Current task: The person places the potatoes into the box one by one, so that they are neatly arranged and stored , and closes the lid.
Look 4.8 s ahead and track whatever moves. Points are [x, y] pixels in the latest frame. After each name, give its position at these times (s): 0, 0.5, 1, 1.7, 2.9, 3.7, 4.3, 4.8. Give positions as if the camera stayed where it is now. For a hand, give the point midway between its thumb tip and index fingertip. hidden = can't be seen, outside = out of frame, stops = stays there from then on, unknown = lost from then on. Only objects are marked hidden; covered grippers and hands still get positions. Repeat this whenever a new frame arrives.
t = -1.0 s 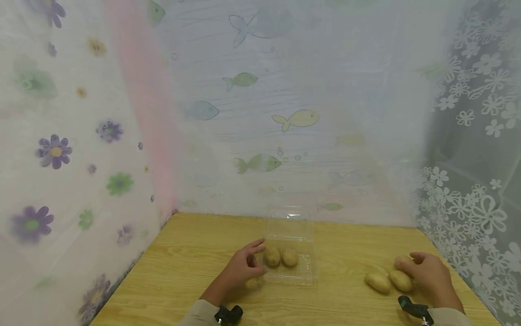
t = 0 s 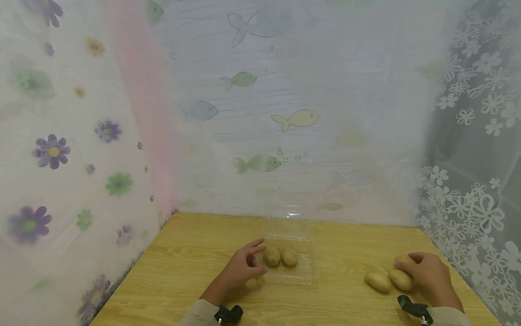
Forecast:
yellow potato: [402, 263] [402, 262] [396, 252] [379, 230] [342, 230] [324, 236] [313, 241] [307, 246]
right hand: [399, 258] [398, 255] [392, 246] [373, 226] [336, 226] [318, 234] [306, 239] [299, 243]

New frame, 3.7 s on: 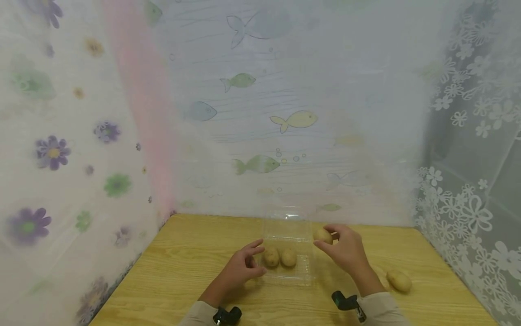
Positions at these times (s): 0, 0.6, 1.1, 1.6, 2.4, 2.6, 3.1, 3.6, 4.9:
yellow potato: [322, 236] [312, 241] [305, 246] [301, 251] stops
right hand: [317, 234] [305, 239] [298, 244] [296, 250] [295, 253] [296, 253] [296, 255] stops

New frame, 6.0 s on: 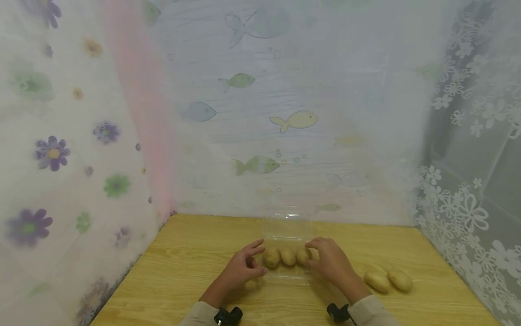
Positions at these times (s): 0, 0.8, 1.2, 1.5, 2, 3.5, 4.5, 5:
right hand: [302, 255] [329, 250] [343, 249] [354, 249] [378, 254] [392, 275] [392, 273] [390, 266]

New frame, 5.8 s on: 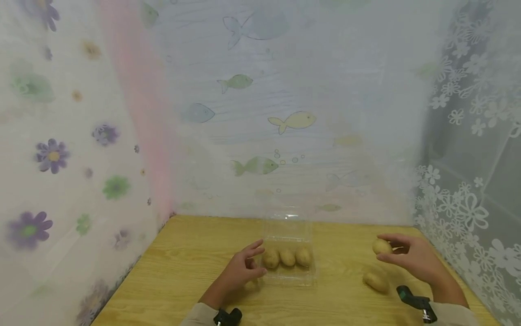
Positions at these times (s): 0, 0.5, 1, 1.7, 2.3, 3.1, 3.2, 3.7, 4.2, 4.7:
yellow potato: [383, 248] [363, 237] [345, 237] [325, 241] [305, 244] [289, 254] [287, 255] [282, 259] [278, 260] [277, 261]
right hand: [375, 244] [356, 233] [338, 234] [319, 239] [300, 244] [283, 255] [282, 256] [278, 260] [274, 261] [273, 260]

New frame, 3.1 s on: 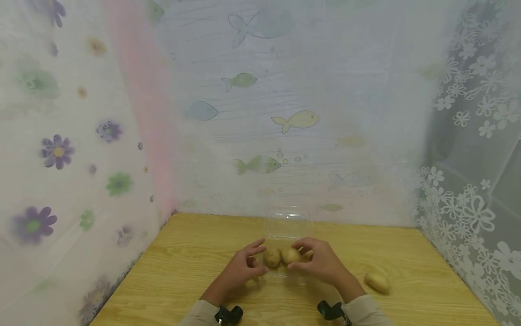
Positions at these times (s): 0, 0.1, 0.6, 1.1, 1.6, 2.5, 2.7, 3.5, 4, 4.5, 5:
yellow potato: [293, 256] [291, 257] [286, 261] [282, 262] [281, 263] [279, 264] [278, 265] [273, 268] stops
right hand: [287, 256] [285, 257] [281, 262] [278, 262] [276, 261] [276, 261] [275, 262] [274, 266] stops

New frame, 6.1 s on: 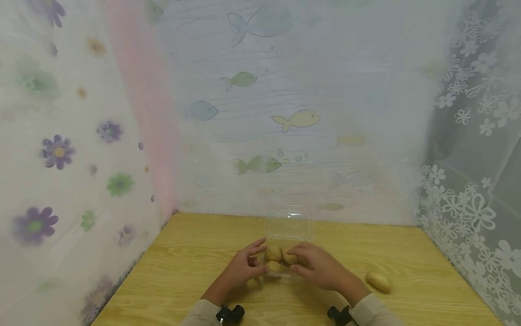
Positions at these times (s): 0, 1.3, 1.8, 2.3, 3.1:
right hand: [285, 260] [327, 254] [346, 253] [364, 256] [377, 270]

